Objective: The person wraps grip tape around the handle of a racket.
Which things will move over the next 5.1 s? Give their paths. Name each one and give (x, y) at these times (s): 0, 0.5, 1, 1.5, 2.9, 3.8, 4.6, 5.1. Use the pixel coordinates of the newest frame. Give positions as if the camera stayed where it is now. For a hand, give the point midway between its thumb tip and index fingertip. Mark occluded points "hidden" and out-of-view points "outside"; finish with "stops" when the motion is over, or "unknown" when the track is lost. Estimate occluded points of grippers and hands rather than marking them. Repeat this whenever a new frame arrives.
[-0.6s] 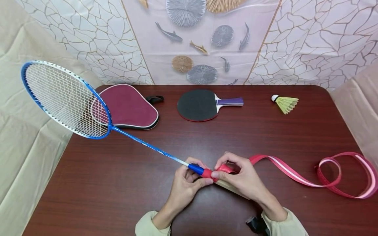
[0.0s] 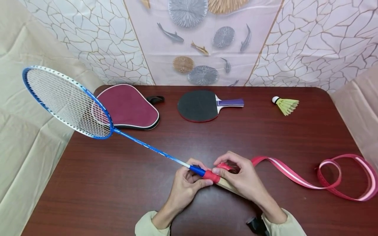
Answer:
blue and white badminton racket: (128, 136) (122, 141) (124, 135) (124, 132) (124, 135) (112, 150) (108, 160) (110, 161)
right hand: (218, 167) (216, 171) (218, 169) (219, 167) (220, 169) (217, 171) (221, 174) (219, 172)

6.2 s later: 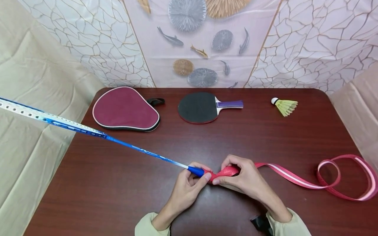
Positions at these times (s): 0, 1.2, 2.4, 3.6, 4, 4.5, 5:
blue and white badminton racket: (122, 144) (127, 143) (123, 130) (126, 129) (127, 132) (133, 128) (133, 128)
red grip tape strip: (293, 178) (294, 179) (292, 184) stops
left hand: (213, 172) (213, 173) (214, 174) (214, 175) (214, 173) (217, 176) (216, 181)

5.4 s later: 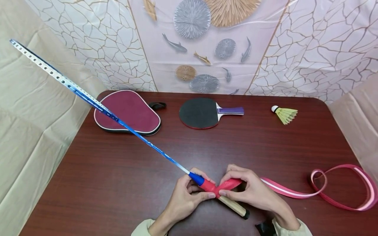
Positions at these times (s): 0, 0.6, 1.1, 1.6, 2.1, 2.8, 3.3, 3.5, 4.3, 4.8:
blue and white badminton racket: (133, 132) (134, 132) (128, 137) (129, 137) (131, 138) (127, 143) (122, 142) (123, 142) (126, 139) (129, 136)
red grip tape strip: (292, 193) (292, 194) (291, 193) (292, 194) (291, 194) (291, 194) (289, 193) (288, 193) (286, 193) (284, 193)
left hand: (215, 186) (218, 189) (217, 188) (216, 185) (214, 182) (213, 181) (210, 178) (210, 177) (210, 180) (212, 182)

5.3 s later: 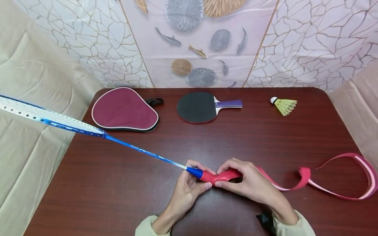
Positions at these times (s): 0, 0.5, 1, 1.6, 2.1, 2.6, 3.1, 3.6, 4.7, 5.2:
blue and white badminton racket: (122, 144) (122, 145) (119, 147) (119, 145) (126, 136) (125, 135) (119, 141) (123, 138) (117, 137) (123, 136)
right hand: (221, 179) (222, 184) (223, 183) (222, 183) (221, 185) (224, 185) (223, 182) (222, 182) (220, 184) (221, 188)

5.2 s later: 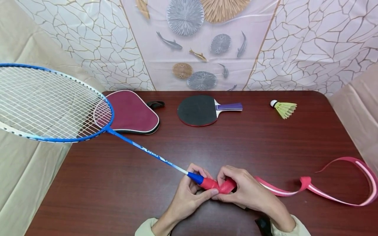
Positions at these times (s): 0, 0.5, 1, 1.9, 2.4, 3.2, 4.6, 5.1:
blue and white badminton racket: (124, 138) (122, 139) (122, 140) (120, 140) (113, 150) (117, 149) (113, 149) (116, 145)
red grip tape strip: (282, 193) (285, 195) (290, 195) (292, 192) (297, 194) (298, 191) (293, 187) (294, 190)

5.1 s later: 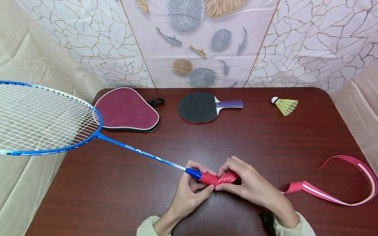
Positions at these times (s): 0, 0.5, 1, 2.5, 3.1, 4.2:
blue and white badminton racket: (116, 143) (115, 150) (112, 148) (122, 141) (116, 149) (124, 139)

